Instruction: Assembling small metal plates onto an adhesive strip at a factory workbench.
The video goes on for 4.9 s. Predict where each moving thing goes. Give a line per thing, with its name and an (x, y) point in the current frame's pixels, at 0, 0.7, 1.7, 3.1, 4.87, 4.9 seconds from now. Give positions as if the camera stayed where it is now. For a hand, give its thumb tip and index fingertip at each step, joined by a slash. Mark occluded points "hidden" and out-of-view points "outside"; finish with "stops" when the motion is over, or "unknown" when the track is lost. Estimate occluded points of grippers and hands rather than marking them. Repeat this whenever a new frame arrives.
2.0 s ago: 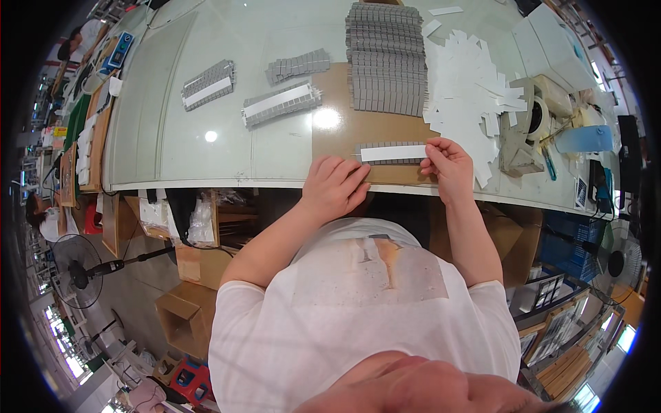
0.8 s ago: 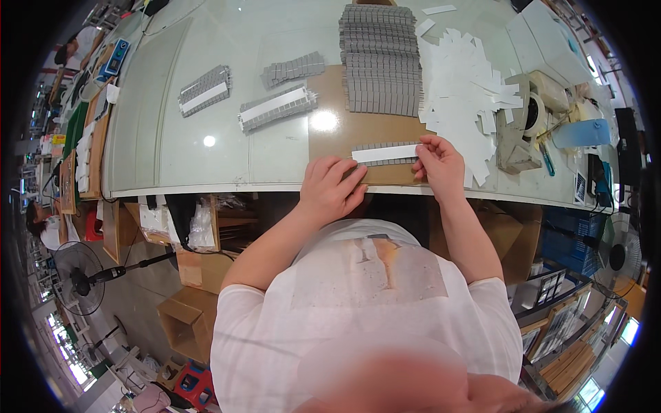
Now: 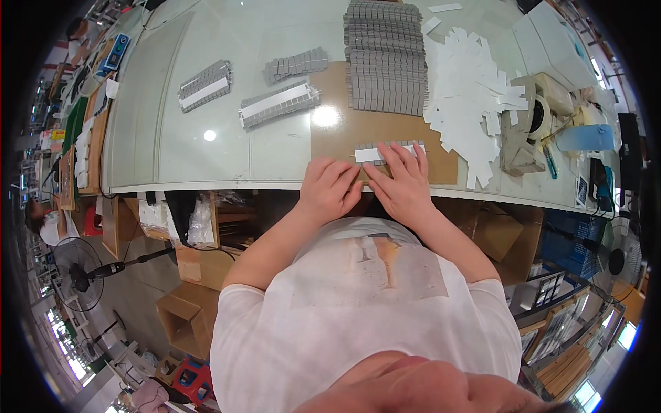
left hand: (356, 182)/(357, 169) (357, 184)/(361, 169) (362, 187)/(365, 172) (400, 200)/(411, 165) (361, 194)/(361, 169) (361, 194)/(361, 169)
right hand: (373, 182)/(368, 165) (377, 183)/(373, 166) (416, 178)/(418, 164) (413, 175)/(418, 153) (371, 182)/(369, 160) (369, 181)/(367, 159)

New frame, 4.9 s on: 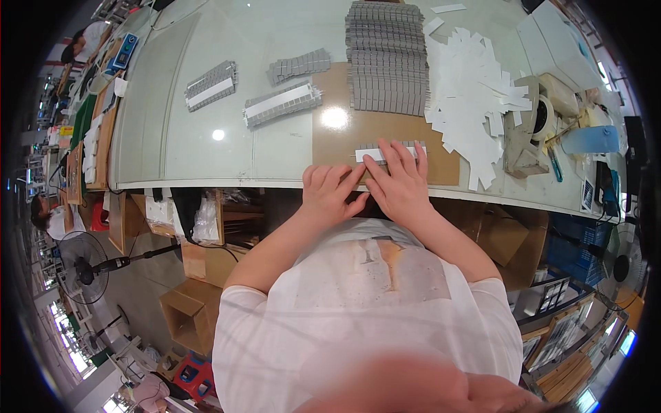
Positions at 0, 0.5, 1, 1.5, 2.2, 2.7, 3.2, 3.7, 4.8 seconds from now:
left hand: (363, 193)/(362, 168) (363, 192)/(364, 168) (353, 192)/(357, 176) (355, 194)/(358, 177) (407, 195)/(413, 164) (407, 197)/(414, 164) (372, 203)/(369, 201) (386, 158)/(383, 152) (365, 160)/(351, 154)
right hand: (370, 181)/(368, 159) (376, 180)/(375, 159) (536, 145)/(534, 146) (524, 195)/(522, 198) (413, 185)/(420, 181) (413, 184)/(420, 183) (394, 204)/(392, 189) (419, 158)/(420, 160) (418, 178)/(426, 157)

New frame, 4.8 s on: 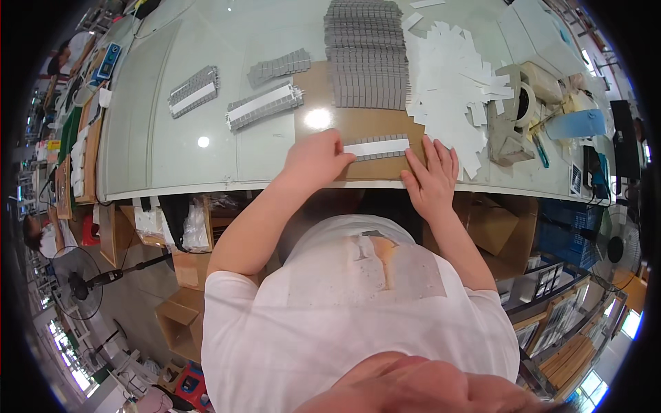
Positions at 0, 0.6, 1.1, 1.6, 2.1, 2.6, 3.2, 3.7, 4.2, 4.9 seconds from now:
white adhesive strip: (375, 148) (373, 147) (349, 158) (260, 102) stops
row of small gray metal plates: (375, 148) (373, 147) (349, 159) (262, 103) stops
row of small gray metal plates: hidden hidden hidden hidden hidden (373, 115) (377, 114) (390, 147) (379, 151) (379, 150)
left hand: (349, 158)/(335, 153) (346, 192)/(346, 161) (327, 195)/(335, 196) (247, 112)/(253, 116) (246, 361)/(233, 370) (261, 412)/outside (300, 402)/(284, 411) (355, 188)/(355, 180) (364, 189)/(367, 168) (366, 188)/(366, 167)
right hand: (404, 173)/(410, 152) (358, 183)/(358, 157) (364, 193)/(370, 161) (342, 96)/(354, 55) (345, 106)/(359, 64) (415, 121)/(416, 116) (418, 123)/(416, 116) (393, 182)/(401, 157) (380, 181)/(380, 162) (379, 178)/(375, 160)

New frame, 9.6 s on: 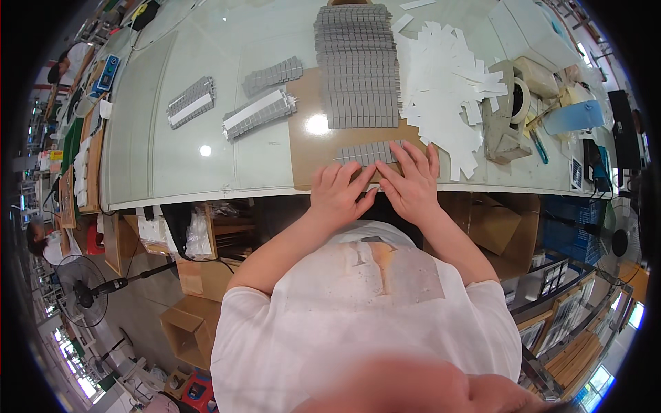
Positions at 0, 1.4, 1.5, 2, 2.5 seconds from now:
left hand: (370, 190)/(372, 170) (379, 190)/(384, 170) (379, 189)/(383, 169) (380, 189)/(382, 168) (392, 192)/(397, 170)
right hand: (382, 180)/(380, 163) (401, 179)/(399, 162) (396, 180)/(393, 162) (394, 179)/(391, 160) (430, 179)/(436, 163)

